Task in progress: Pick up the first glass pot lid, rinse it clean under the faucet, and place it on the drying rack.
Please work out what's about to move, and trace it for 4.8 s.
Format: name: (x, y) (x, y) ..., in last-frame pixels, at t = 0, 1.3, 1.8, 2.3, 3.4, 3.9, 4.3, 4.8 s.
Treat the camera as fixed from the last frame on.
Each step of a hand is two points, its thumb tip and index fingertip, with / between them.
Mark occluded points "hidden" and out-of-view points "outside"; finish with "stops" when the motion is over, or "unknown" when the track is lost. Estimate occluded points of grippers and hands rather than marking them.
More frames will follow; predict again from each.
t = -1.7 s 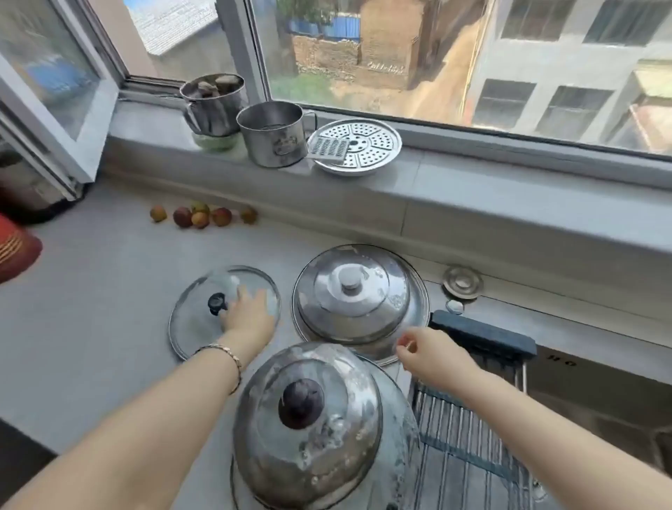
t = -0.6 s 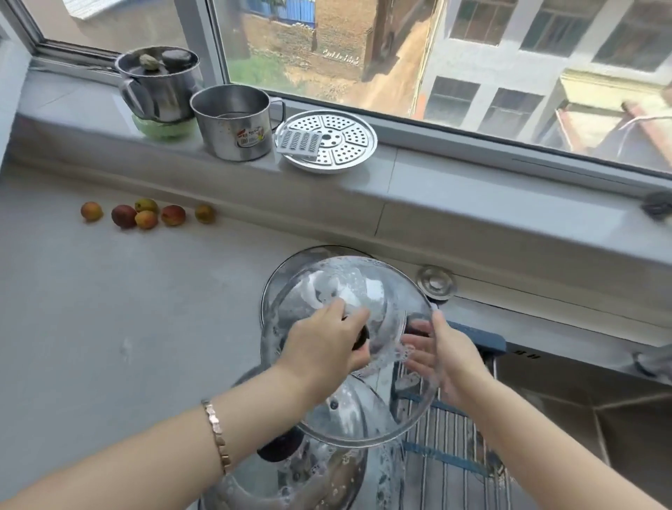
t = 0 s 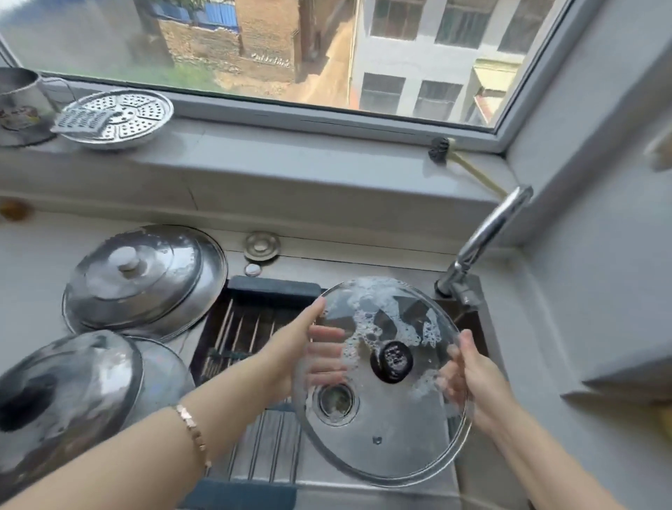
glass pot lid with black knob: (382, 381) (433, 335) (412, 342) (402, 330) (434, 372) (439, 343) (423, 338) (405, 305)
chrome faucet lever handle: (465, 305) (479, 302) (475, 308) stops
left hand: (328, 302)/(346, 341) (365, 286)/(385, 316) (344, 291)/(365, 320) (335, 288)/(360, 314) (369, 306)/(398, 346) (366, 292)/(390, 333) (366, 290)/(390, 331) (331, 269)/(361, 297)
right hand: (463, 328)/(448, 351) (470, 309)/(461, 326) (405, 314)/(400, 317) (434, 295)/(421, 307) (388, 345)/(378, 298) (382, 298)/(395, 271) (375, 286)/(400, 269) (372, 344)/(361, 311)

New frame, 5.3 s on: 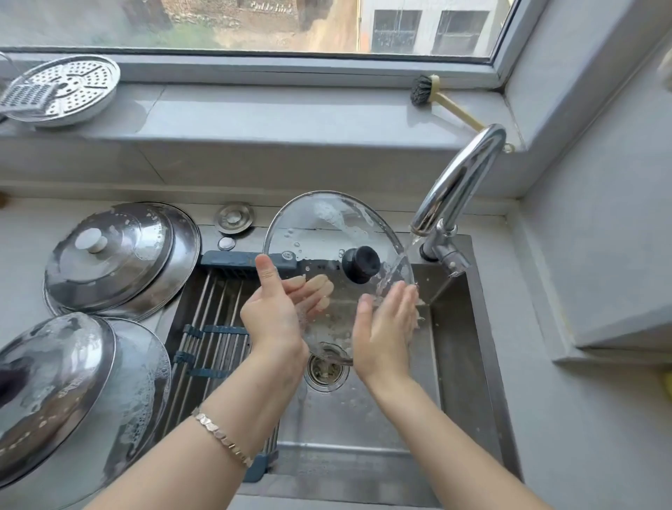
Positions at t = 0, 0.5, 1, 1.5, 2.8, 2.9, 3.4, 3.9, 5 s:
glass pot lid with black knob: (339, 278) (332, 296) (358, 338) (345, 332) (387, 352) (379, 349) (368, 347) (318, 314) (376, 326)
left hand: (263, 252)/(300, 280) (261, 270)/(297, 299) (285, 284)/(317, 310) (292, 298)/(322, 316) (315, 313)/(342, 324) (310, 310)/(335, 321) (306, 304)/(330, 322) (296, 268)/(300, 295) (307, 288)/(332, 308)
right hand: (359, 295)/(400, 271) (353, 292)/(382, 248) (300, 304)/(297, 268) (396, 357)/(369, 327) (327, 331)/(339, 279) (315, 377)/(301, 321) (364, 301)/(383, 267) (355, 342)/(364, 322) (332, 304)/(349, 254)

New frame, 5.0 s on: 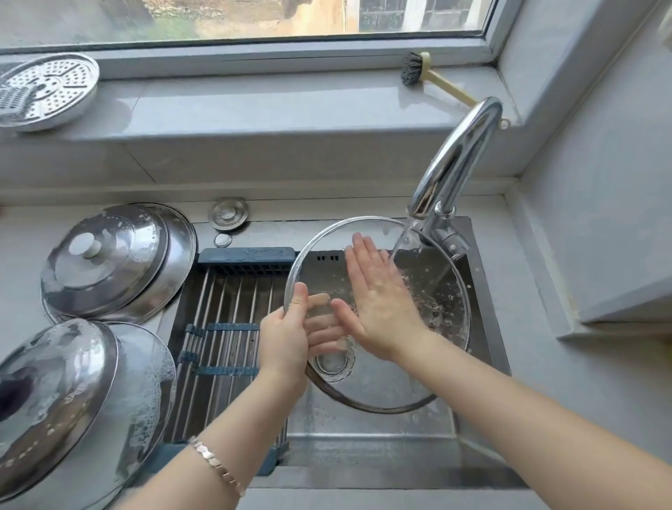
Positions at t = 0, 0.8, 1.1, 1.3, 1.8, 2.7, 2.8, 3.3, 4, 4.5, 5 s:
glass pot lid with black knob: (378, 313) (328, 284) (333, 329) (339, 336) (389, 335) (369, 345) (372, 344) (371, 323) (388, 292) (275, 305) (330, 327)
left hand: (306, 280)/(332, 298) (278, 255)/(294, 269) (330, 265)/(319, 290) (307, 271)/(305, 263) (336, 361)/(342, 367) (406, 418)/(373, 380) (413, 393)/(379, 383) (285, 284)/(305, 313) (305, 294)/(326, 312) (189, 275)/(206, 301) (257, 277)/(264, 309)
right hand: (333, 294)/(347, 243) (397, 364)/(378, 341) (389, 340)/(385, 352) (385, 347)/(370, 357) (425, 261)/(427, 277) (427, 310)/(425, 325) (436, 313)/(434, 326) (441, 296)/(419, 307) (472, 248)/(447, 263) (349, 266)/(335, 289) (407, 311)/(397, 328)

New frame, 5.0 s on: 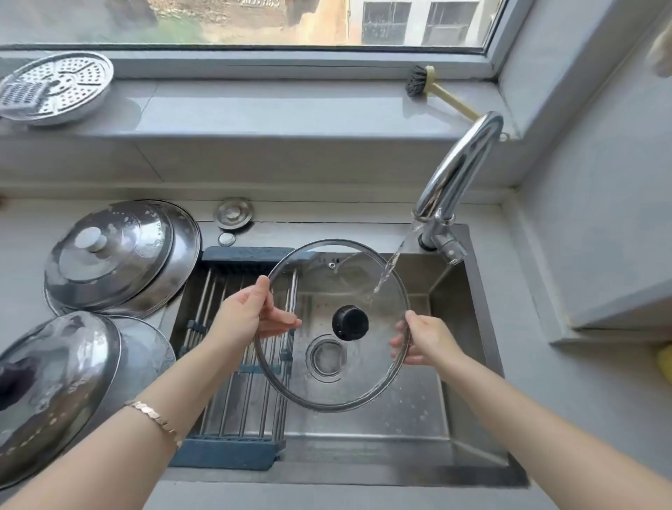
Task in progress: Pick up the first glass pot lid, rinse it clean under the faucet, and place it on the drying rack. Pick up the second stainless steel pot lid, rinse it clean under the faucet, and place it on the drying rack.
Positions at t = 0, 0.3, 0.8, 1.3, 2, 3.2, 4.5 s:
glass pot lid with black knob: (333, 325) (338, 319) (380, 318) (328, 322) (320, 363) (231, 332) (253, 312)
steel pot lid with glass center and dark knob: (47, 395) (47, 395) (47, 395) (47, 395) (47, 395) (47, 395) (132, 361)
left hand: (265, 274)/(271, 305) (277, 279)/(282, 307) (408, 277)/(395, 289) (343, 282)/(341, 297) (330, 285)/(334, 302) (90, 338)/(90, 347) (102, 317)/(85, 309)
right hand: (407, 313)/(397, 328) (411, 311)/(396, 324) (431, 327)/(423, 332) (429, 272)/(437, 270) (346, 362)/(349, 344) (223, 322)/(237, 313) (168, 316)/(179, 329)

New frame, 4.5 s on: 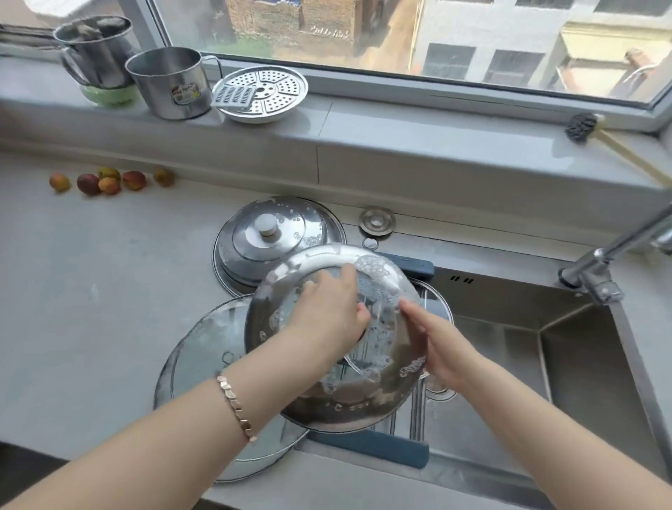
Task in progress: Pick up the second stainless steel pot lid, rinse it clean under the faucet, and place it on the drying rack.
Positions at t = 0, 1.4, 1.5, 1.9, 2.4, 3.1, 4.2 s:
steel pot lid with glass center and dark knob: (337, 338) (542, 327) (544, 324) (542, 325) (534, 324) (528, 328) (545, 334)
chrome faucet lever handle: (600, 300) (614, 293) (617, 292) (623, 296) (647, 299) stops
left hand: (359, 293)/(347, 283) (554, 280)/(526, 286) (555, 276)/(528, 283) (548, 276)/(529, 284) (543, 275)/(522, 284) (540, 292)/(526, 294) (523, 272)/(533, 305)
right hand: (392, 303)/(383, 317) (600, 291)/(591, 309) (605, 293)/(600, 309) (610, 303)/(608, 315) (600, 278)/(581, 285) (572, 297)/(565, 313) (556, 251)/(557, 235)

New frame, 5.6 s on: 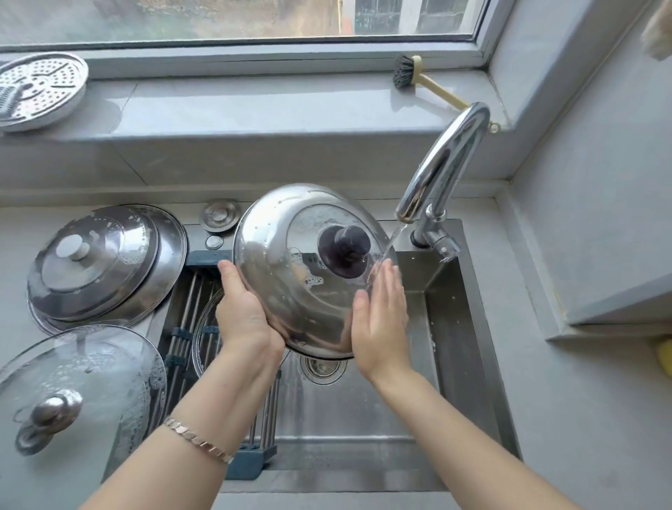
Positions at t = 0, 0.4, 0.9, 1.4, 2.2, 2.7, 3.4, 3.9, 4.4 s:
steel pot lid with glass center and dark knob: (315, 271) (320, 269) (366, 323) (369, 317) (380, 335) (403, 346) (367, 317) (373, 329) (368, 319)
left hand: (224, 253)/(265, 256) (230, 250)/(268, 255) (281, 259)/(319, 289) (292, 251)/(327, 281) (383, 296)/(361, 351) (331, 331)/(311, 331) (283, 287)/(303, 299) (289, 294)/(310, 304) (291, 282)/(312, 304)
right hand: (357, 288)/(379, 252) (327, 294)/(360, 254) (388, 219)/(382, 246) (342, 245)/(342, 213) (405, 259)/(397, 294) (481, 374)/(453, 324) (327, 361)/(324, 301) (355, 328)/(359, 273) (372, 285)/(403, 251)

